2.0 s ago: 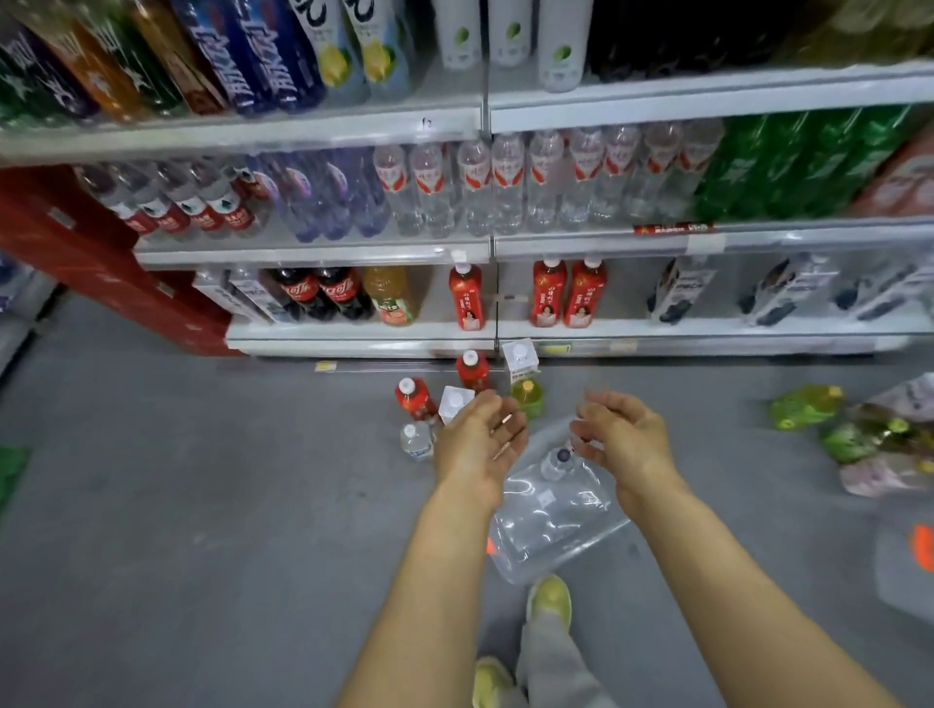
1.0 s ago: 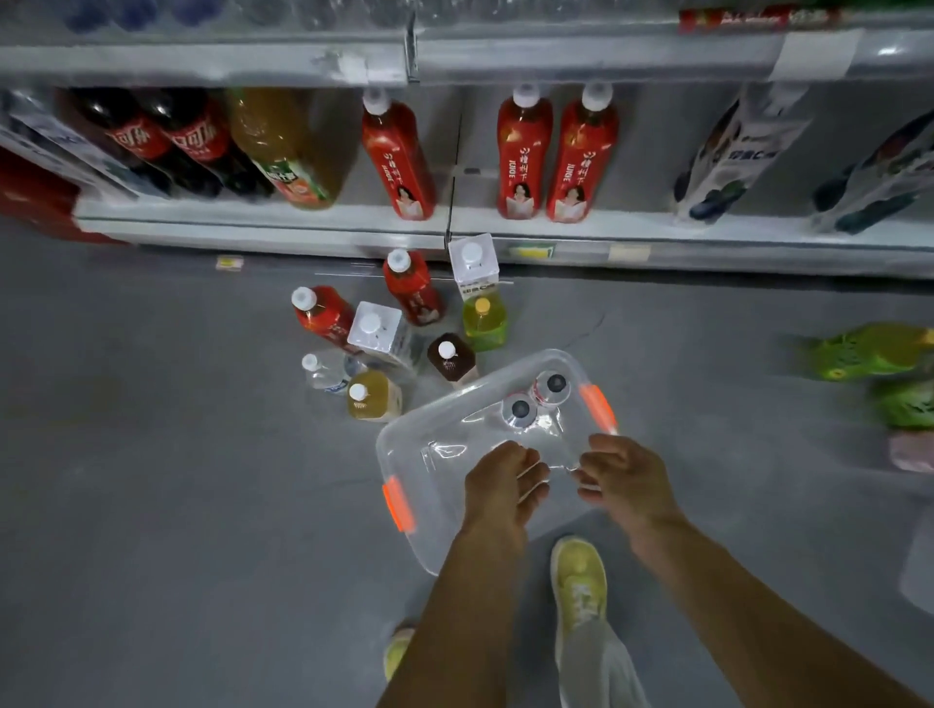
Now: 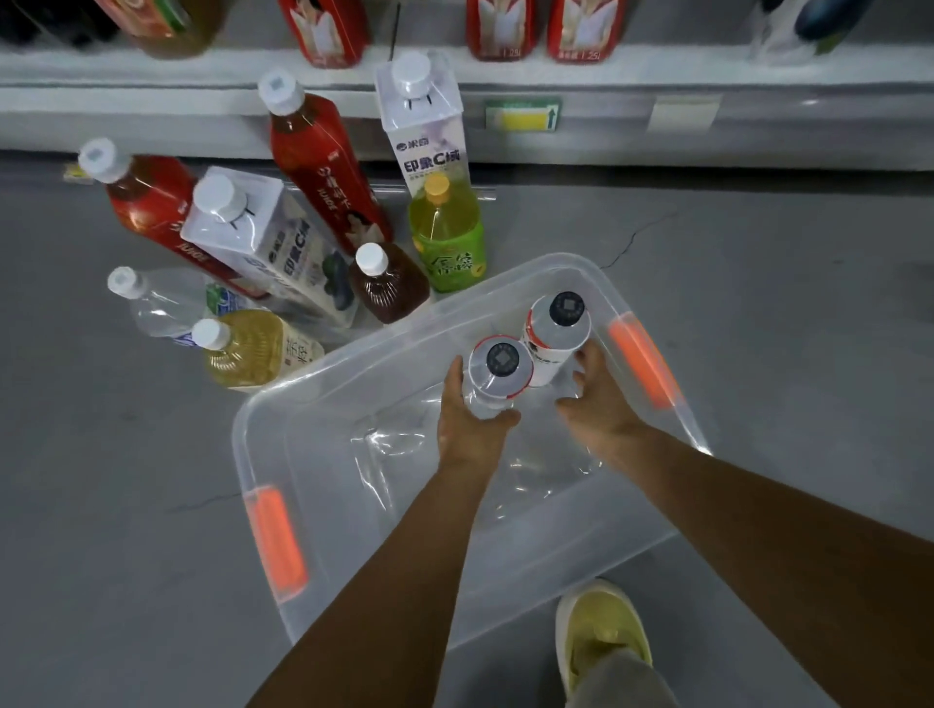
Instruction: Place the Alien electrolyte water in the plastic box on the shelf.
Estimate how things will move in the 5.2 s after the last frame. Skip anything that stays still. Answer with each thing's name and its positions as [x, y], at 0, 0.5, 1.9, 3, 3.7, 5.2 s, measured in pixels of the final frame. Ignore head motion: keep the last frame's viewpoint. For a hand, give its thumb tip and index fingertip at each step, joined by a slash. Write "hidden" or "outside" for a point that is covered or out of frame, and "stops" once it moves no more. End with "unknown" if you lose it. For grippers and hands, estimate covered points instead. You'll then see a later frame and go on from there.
white Alien electrolyte water bottle: [496, 375] [479, 375] [288, 557] hidden hidden hidden
white Alien electrolyte water bottle: [553, 336] [529, 338] [646, 419] hidden hidden hidden
left hand: [525, 416]/[467, 358] [523, 403]/[476, 351] [393, 452]/[431, 378] unknown
right hand: [553, 399]/[563, 338] [511, 382]/[548, 314] [535, 453]/[553, 310] unknown

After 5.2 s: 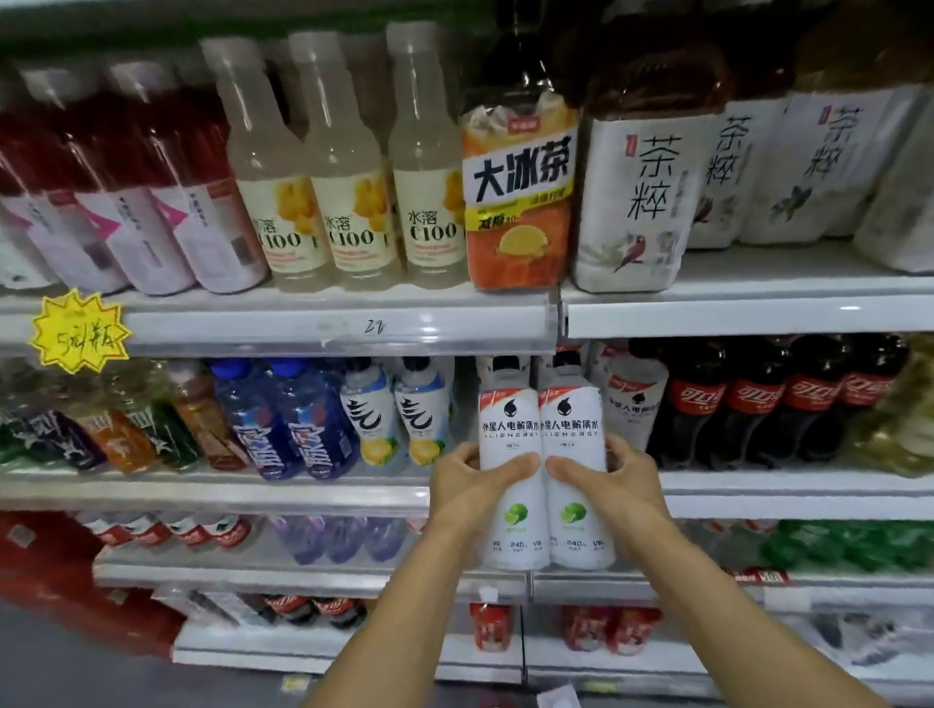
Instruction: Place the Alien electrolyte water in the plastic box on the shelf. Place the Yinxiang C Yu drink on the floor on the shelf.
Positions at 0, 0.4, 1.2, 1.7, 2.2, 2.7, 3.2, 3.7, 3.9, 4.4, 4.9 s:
white Alien electrolyte water bottle: [512, 467] [503, 414] [504, 408] stops
white Alien electrolyte water bottle: [575, 464] [561, 412] [558, 410] stops
left hand: [538, 466]/[506, 456] [529, 418]/[496, 400] [525, 437]/[487, 393] [532, 458]/[494, 429] [520, 457]/[499, 433] [515, 470]/[479, 435] [541, 523]/[533, 508] [610, 700]/[600, 670] outside/[631, 694] outside unknown
right hand: [546, 464]/[572, 441] [535, 411]/[566, 404] [533, 424]/[571, 427] [529, 452]/[561, 444] [541, 454]/[564, 444] [553, 467]/[577, 452] [617, 516]/[614, 498] [789, 664]/[769, 641] outside/[782, 686] outside unknown

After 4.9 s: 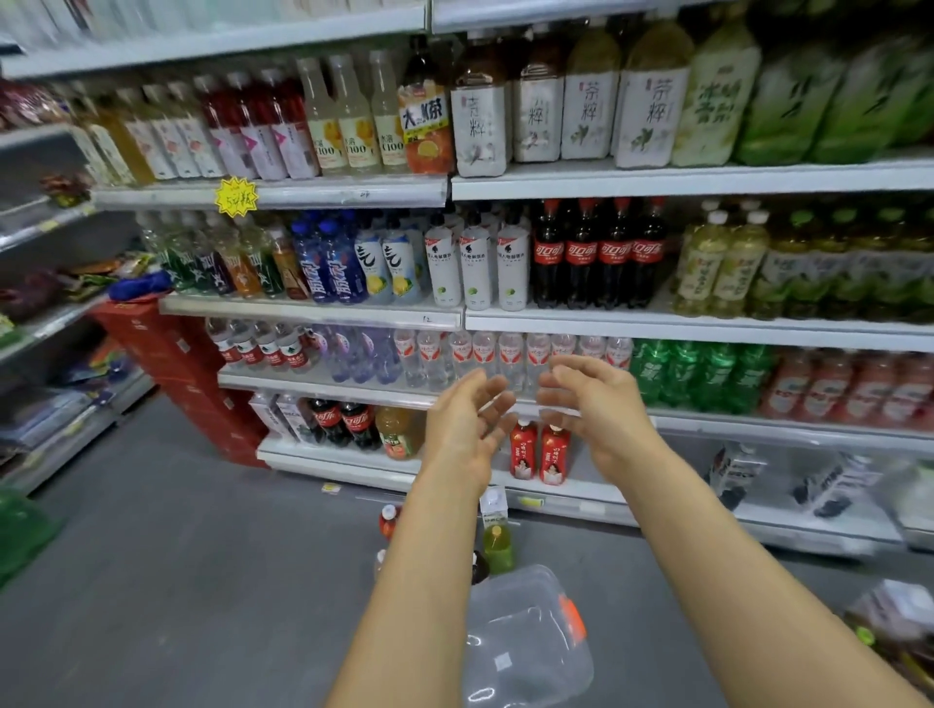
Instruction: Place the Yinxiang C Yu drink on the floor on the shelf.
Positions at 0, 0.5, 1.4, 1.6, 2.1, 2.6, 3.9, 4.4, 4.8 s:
clear plastic box with orange latches: [518, 642] [518, 642] [518, 642] [518, 642] [518, 642] [518, 642] outside outside outside
left hand: [488, 373]/[492, 373] [622, 287]/[626, 291] [577, 378]/[585, 373] [549, 430]/[554, 425] [501, 561]/[505, 557] [483, 626]/[481, 625] [393, 617]/[399, 613] [447, 591]/[445, 590] [482, 542]/[481, 534]
right hand: [557, 371]/[547, 363] [684, 287]/[673, 282] [605, 381]/[599, 378] [563, 430]/[553, 429] [513, 553]/[501, 558] [502, 622]/[501, 614] [416, 601]/[413, 607] [455, 580]/[454, 585] [490, 543]/[487, 546]

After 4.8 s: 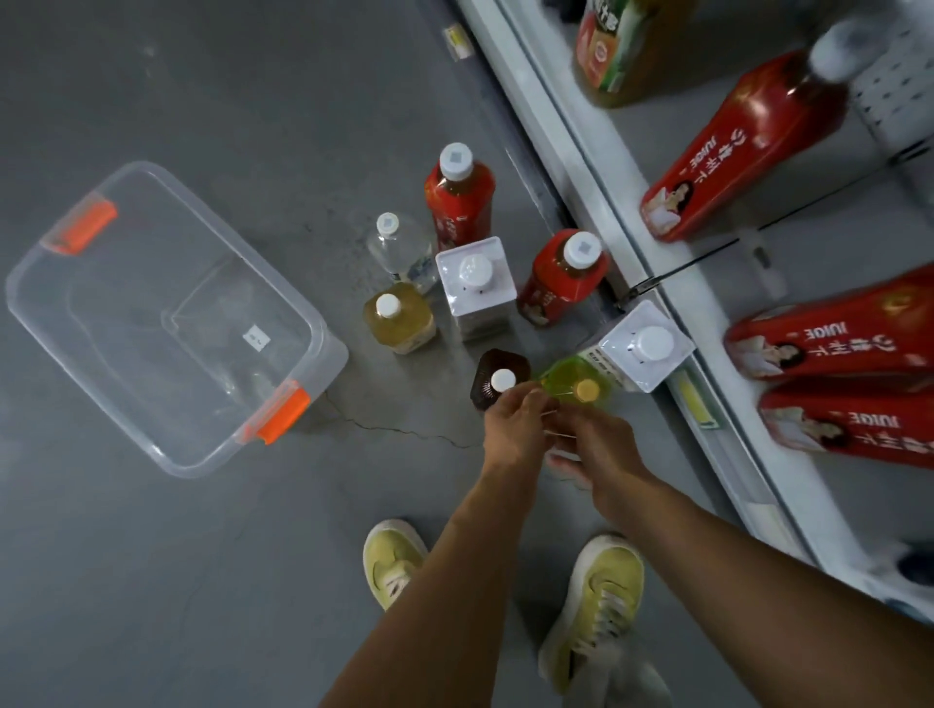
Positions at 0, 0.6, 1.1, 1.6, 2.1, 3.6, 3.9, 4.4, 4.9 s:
Yinxiang C Yu blueberry drink carton: [635, 352] [635, 352] [646, 346] [638, 338] [653, 356] [855, 571] [919, 602] outside outside
left hand: [539, 399]/[552, 390] [611, 356]/[619, 336] [637, 381]/[672, 317] [620, 344]/[678, 292] [653, 356]/[710, 312] outside outside outside outside
right hand: [552, 413]/[543, 409] [630, 402]/[653, 388] [617, 379]/[683, 330] [641, 365]/[687, 310] [671, 376]/[716, 329] outside outside outside outside

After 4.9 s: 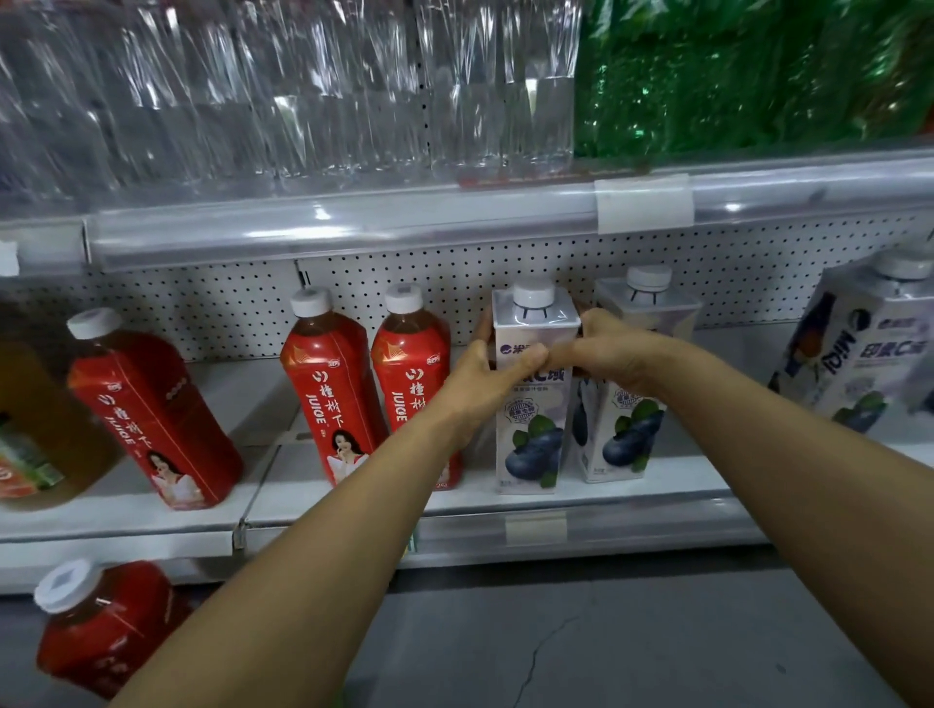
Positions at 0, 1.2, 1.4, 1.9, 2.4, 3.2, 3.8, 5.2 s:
Yinxiang C Yu blueberry drink carton: [533, 391] [532, 382] [469, 431] stops
red hawthorn juice bottle: [189, 660] [189, 660] [189, 660] [189, 660] [189, 660] [189, 625] [200, 514] [239, 414]
left hand: [545, 351]/[531, 326] [522, 412]/[510, 397] [490, 432]/[495, 447] [260, 462]/[265, 477] [74, 630]/[91, 531] [101, 594]/[112, 553] [115, 424]/[115, 379] [199, 421]/[180, 363]
right hand: [525, 362]/[533, 348] [543, 451]/[561, 467] [498, 462]/[501, 471] [261, 533]/[263, 520] [133, 630]/[157, 542] [93, 681]/[129, 566] [121, 521]/[156, 441] [169, 421]/[239, 339]

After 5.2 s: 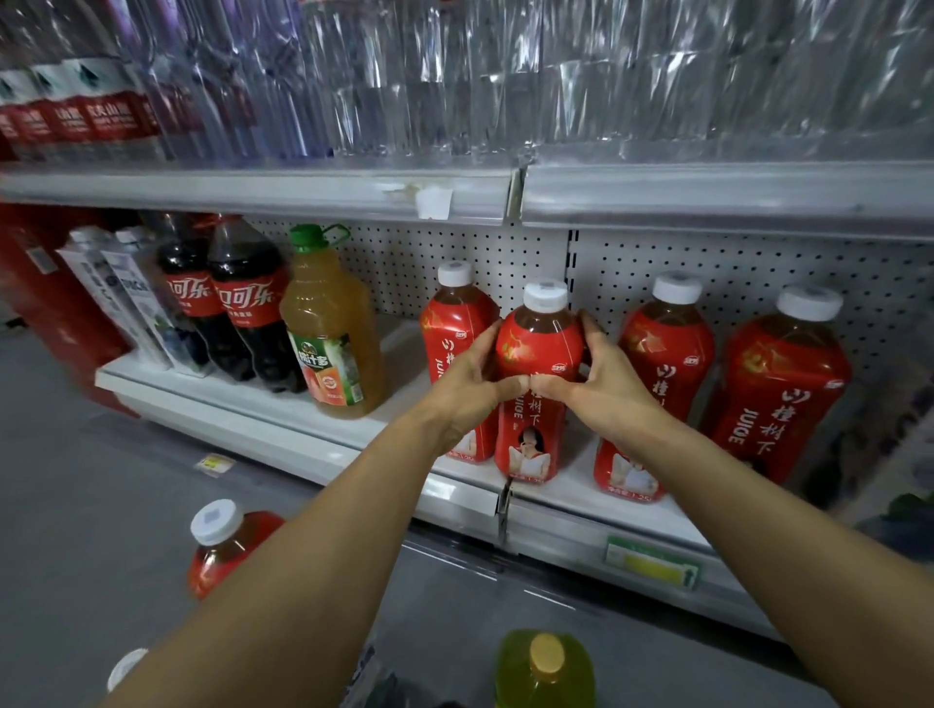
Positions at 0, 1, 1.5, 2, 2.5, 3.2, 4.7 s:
red hawthorn juice bottle: [534, 385] [547, 381] [550, 381] stops
red hawthorn juice bottle: [233, 550] [233, 550] [233, 550] [233, 550] [233, 550] [204, 591] [312, 330]
left hand: [533, 387]/[513, 325] [548, 475]/[532, 420] [536, 486]/[537, 442] [360, 468]/[371, 440] [196, 599]/[216, 501] [223, 620]/[250, 512] [338, 364]/[338, 281]
right hand: [517, 381]/[570, 313] [564, 491]/[556, 426] [558, 501]/[552, 487] [377, 519]/[357, 513] [243, 563]/[257, 500] [243, 618]/[248, 527] [328, 351]/[346, 280]

